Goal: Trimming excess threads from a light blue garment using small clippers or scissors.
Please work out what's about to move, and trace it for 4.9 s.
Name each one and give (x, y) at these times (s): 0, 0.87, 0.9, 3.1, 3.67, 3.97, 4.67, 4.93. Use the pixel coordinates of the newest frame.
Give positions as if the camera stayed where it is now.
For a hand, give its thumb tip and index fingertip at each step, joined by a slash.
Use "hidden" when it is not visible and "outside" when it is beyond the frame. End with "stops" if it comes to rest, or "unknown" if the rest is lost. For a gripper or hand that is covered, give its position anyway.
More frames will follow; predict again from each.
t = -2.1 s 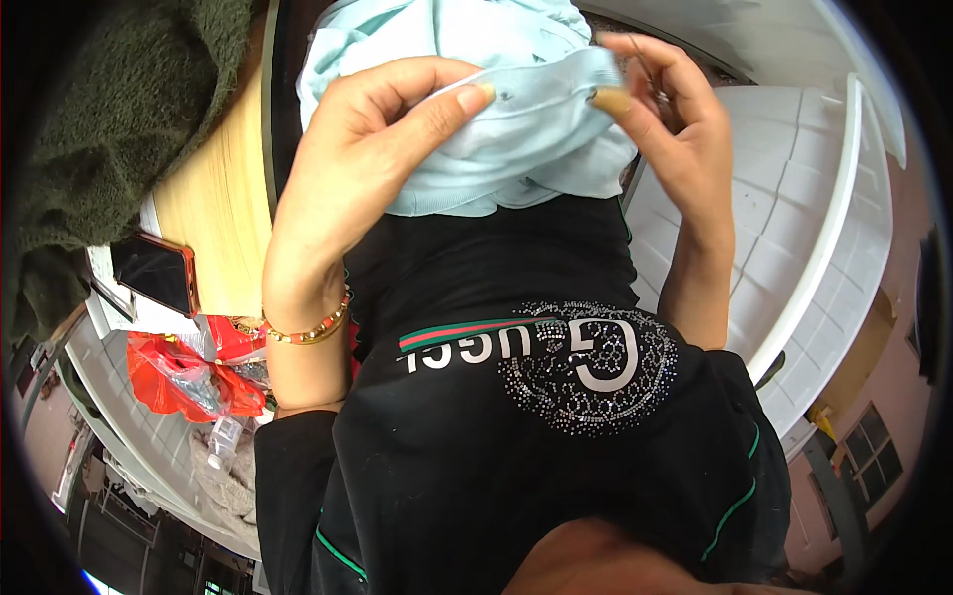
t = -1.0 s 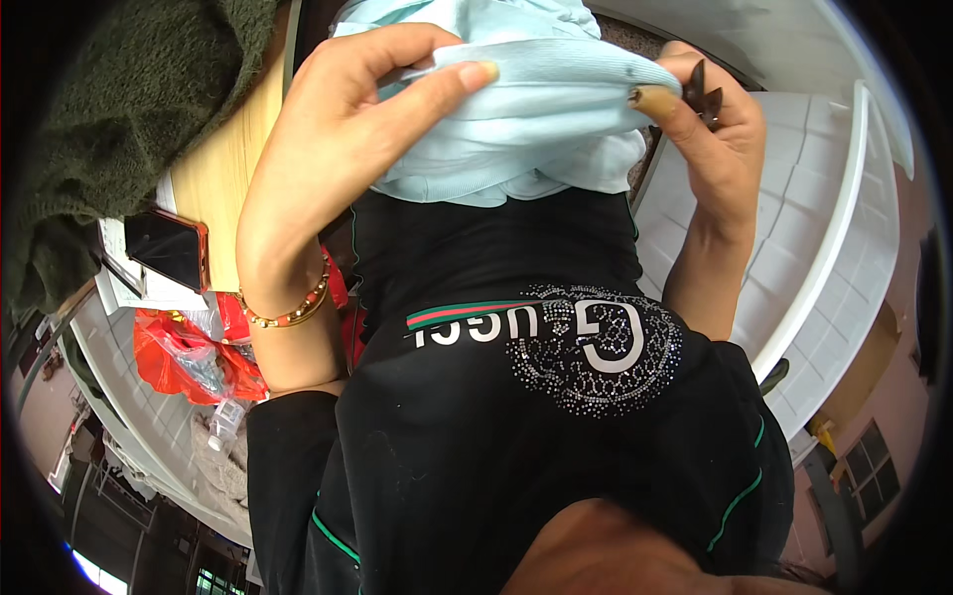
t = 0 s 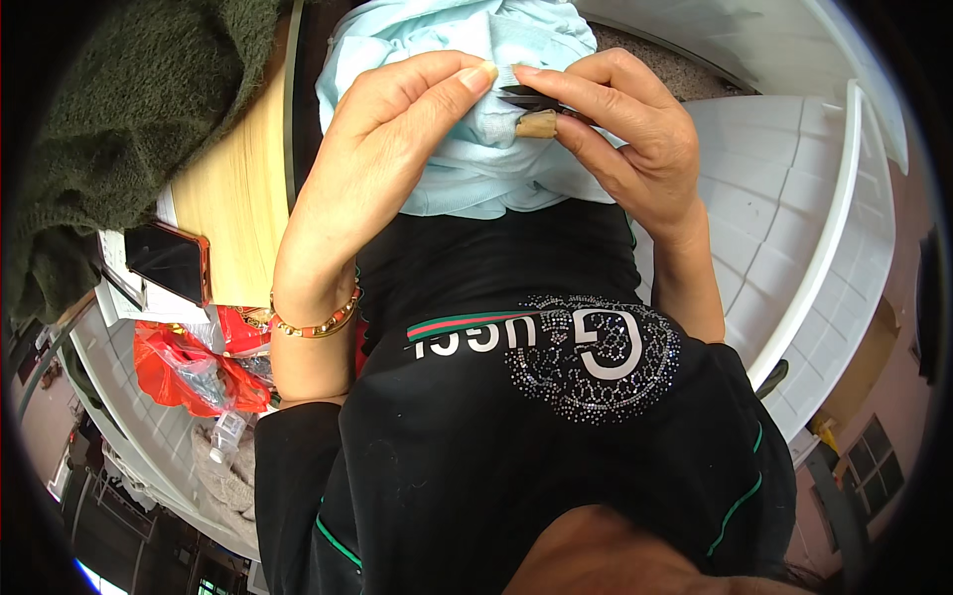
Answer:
light blue buttoned garment: (469, 119) (452, 52) (447, 32) (844, 132) (760, 111) (705, 74) (514, 141) (521, 128)
metal thread snips with black blades: (551, 103) (240, 181) stops
left hand: (489, 84)/(508, 86) (487, 194)/(486, 180) (479, 189)/(479, 177) unknown
right hand: (556, 120)/(524, 71) (269, 173)/(231, 154) (301, 159)/(263, 137) unknown

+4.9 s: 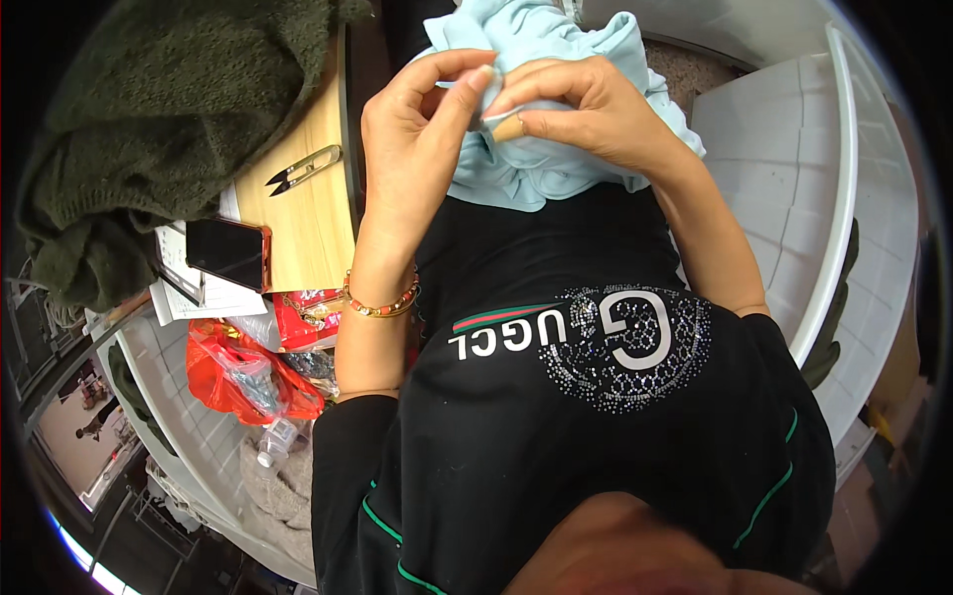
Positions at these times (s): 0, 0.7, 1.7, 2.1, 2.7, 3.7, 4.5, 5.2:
light blue buttoned garment: (536, 97) (508, 67) (513, 69) (504, 72) (522, 72) (532, 67) (533, 83) (533, 53)
left hand: (482, 77)/(485, 59) (463, 54)/(476, 47) (520, 94)/(515, 57) (529, 91)/(518, 61) (520, 90)/(530, 66) (380, 175)/(366, 133) (424, 45)/(447, 51) (517, 66)/(527, 50)
right hand: (522, 130)/(493, 123) (529, 102)/(507, 87) (560, 77)/(543, 52) (563, 64)/(549, 19) (576, 79)/(573, 51) (704, 107)/(690, 103) (670, 40)/(658, 27) (577, 87)/(560, 57)

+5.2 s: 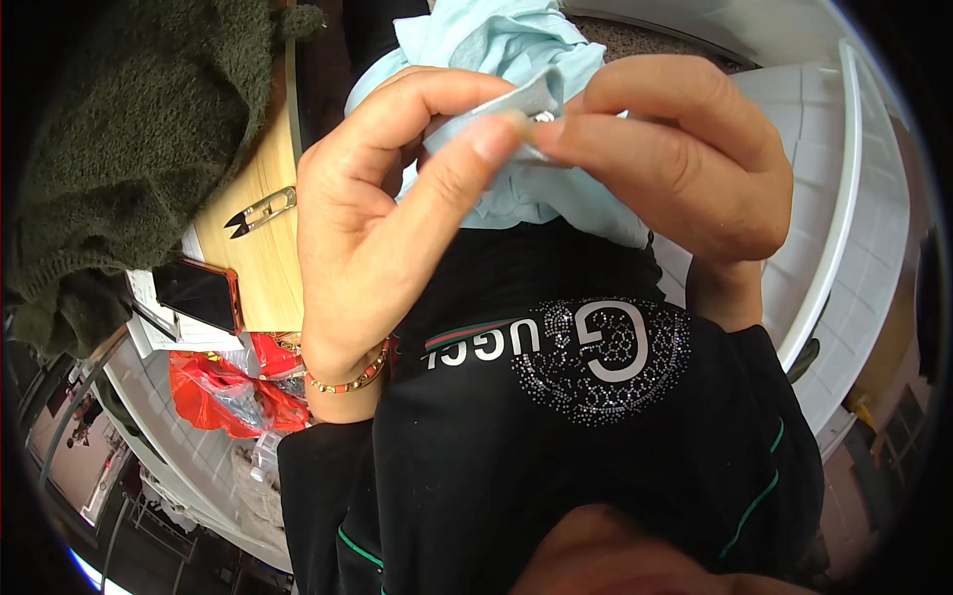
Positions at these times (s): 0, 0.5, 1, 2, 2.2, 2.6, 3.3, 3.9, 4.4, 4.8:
light blue buttoned garment: (514, 112) (507, 119) (516, 101) (517, 138) (522, 135) (548, 121) (527, 107) (507, 105) (513, 68) (535, 105)
left hand: (492, 135)/(506, 103) (480, 133)/(477, 90) (499, 125)/(508, 104) (433, 117)/(420, 108) (455, 113)/(464, 110) (491, 67)/(505, 49) (532, 129)/(531, 72) (503, 122)/(507, 89) (484, 118)/(526, 104) (517, 114)/(513, 67)
right hand: (567, 152)/(549, 125) (555, 114)/(541, 63) (556, 136)/(546, 103) (694, 141)/(694, 136) (703, 149)/(694, 126) (703, 139)/(688, 113) (590, 109)/(587, 85) (571, 116)/(570, 85) (592, 109)/(589, 87) (599, 102)/(590, 71)

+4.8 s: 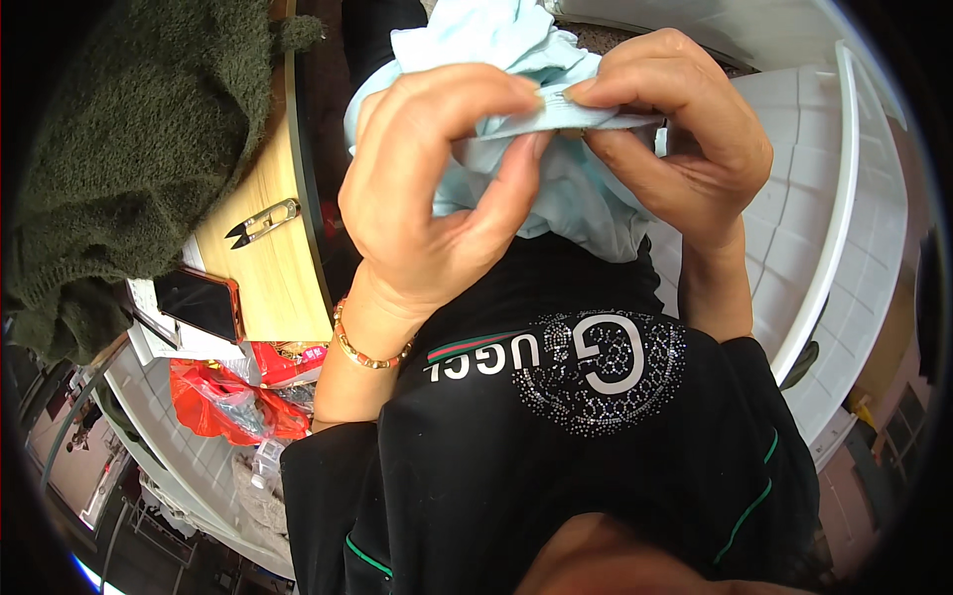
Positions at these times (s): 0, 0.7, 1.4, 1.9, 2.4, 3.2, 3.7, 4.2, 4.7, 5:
light blue buttoned garment: (536, 119) (536, 90) (545, 117) (562, 142) (401, 112) (535, 154) (534, 134) (518, 127) (530, 128) (547, 129)
left hand: (518, 127)/(514, 81) (514, 125)/(547, 107) (542, 127)/(541, 98) (496, 112)/(495, 96) unknown
right hand: (599, 115)/(591, 85) (598, 117)/(593, 98) (596, 116)/(602, 100) (679, 90)/(663, 49) unknown

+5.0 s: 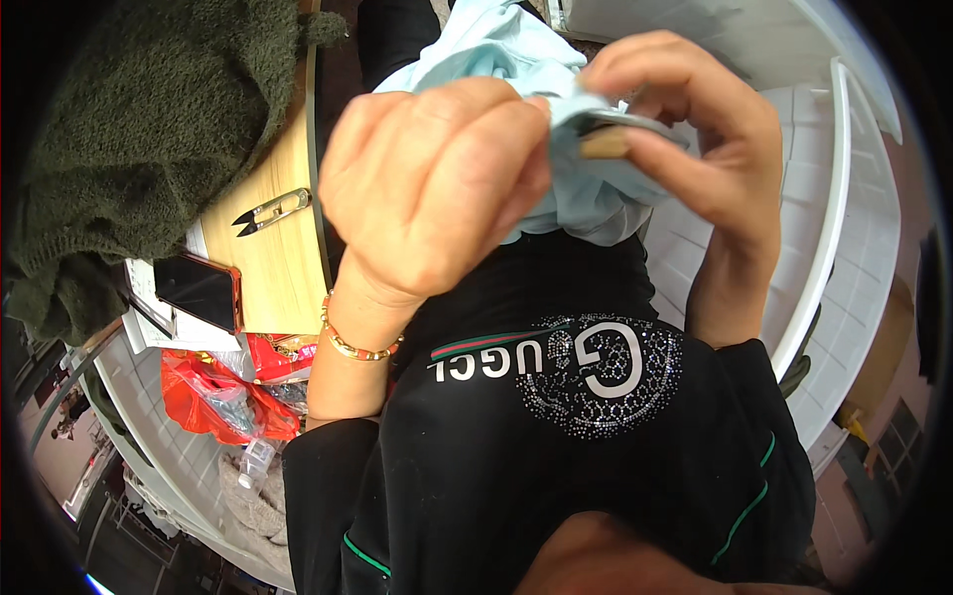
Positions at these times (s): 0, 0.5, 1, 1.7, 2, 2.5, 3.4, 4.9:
light blue buttoned garment: (558, 126) (550, 144) (566, 153) (565, 138) (556, 143) (555, 141) (380, 168) (509, 188)
metal thread snips with black blades: (272, 211) (272, 211) (272, 211) (272, 211) (272, 211) (272, 211) (272, 211) (666, 92)
left hand: (517, 115)/(532, 94) (461, 120)/(449, 107) (554, 105)/(568, 78) (556, 156)/(564, 102) (549, 141)/(566, 105) (528, 131)/(526, 76) (490, 183)/(486, 138) (468, 212)/(472, 169)
right hand: (627, 130)/(607, 91) (720, 92)/(702, 60) (700, 175)/(684, 160) (627, 150)/(619, 105) (627, 144)/(607, 85) (603, 133)/(607, 66) (386, 211)/(342, 168) (723, 96)/(665, 36)

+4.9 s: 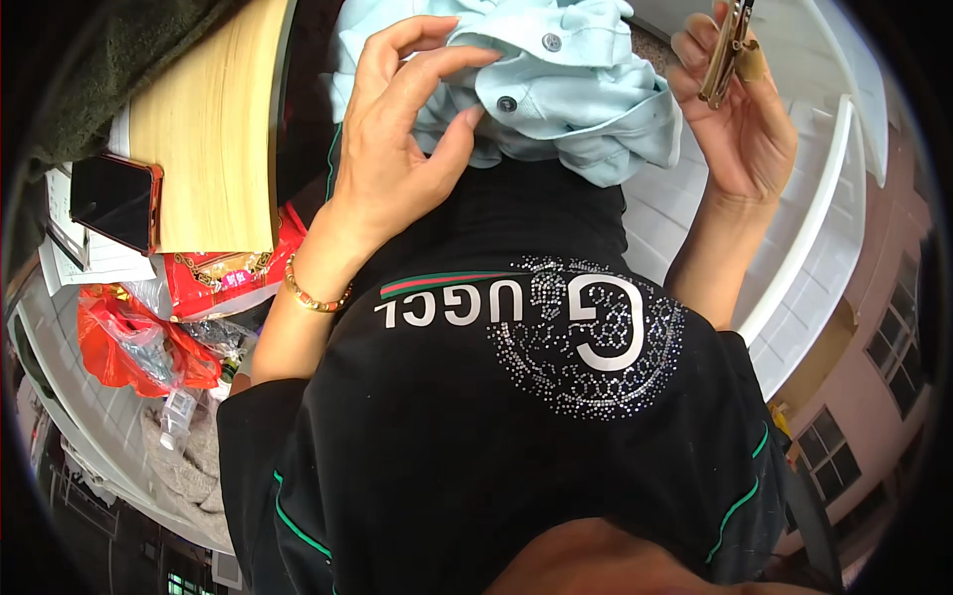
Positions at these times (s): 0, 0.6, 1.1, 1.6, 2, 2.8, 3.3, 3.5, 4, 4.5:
light blue buttoned garment: (536, 89) (533, 106) (509, 82) (503, 85) (517, 82) (524, 77) (525, 73) (525, 73) (519, 65) (716, 99)
metal thread snips with black blades: (728, 49) (671, 85) (556, 124) (537, 113) (521, 106) (521, 115) (249, 128) (195, 158) stops
left hand: (468, 113)/(494, 58) (514, 123)/(501, 87) (463, 105)/(459, 92) (448, 99)/(448, 84) (433, 77)/(441, 68) (431, 59)/(442, 37) (329, 129)/(344, 111) (319, 137)/(345, 118) (466, 79)/(453, 50) outside
right hand: (772, 75)/(741, 4) (688, 81)/(648, 27) (568, 152)/(544, 99) (551, 134)/(527, 89) (535, 126)/(512, 81) (528, 129)/(506, 90) (312, 143)/(244, 99) (263, 176)/(198, 140) (537, 131)/(514, 100) (829, 138)/(811, 91)

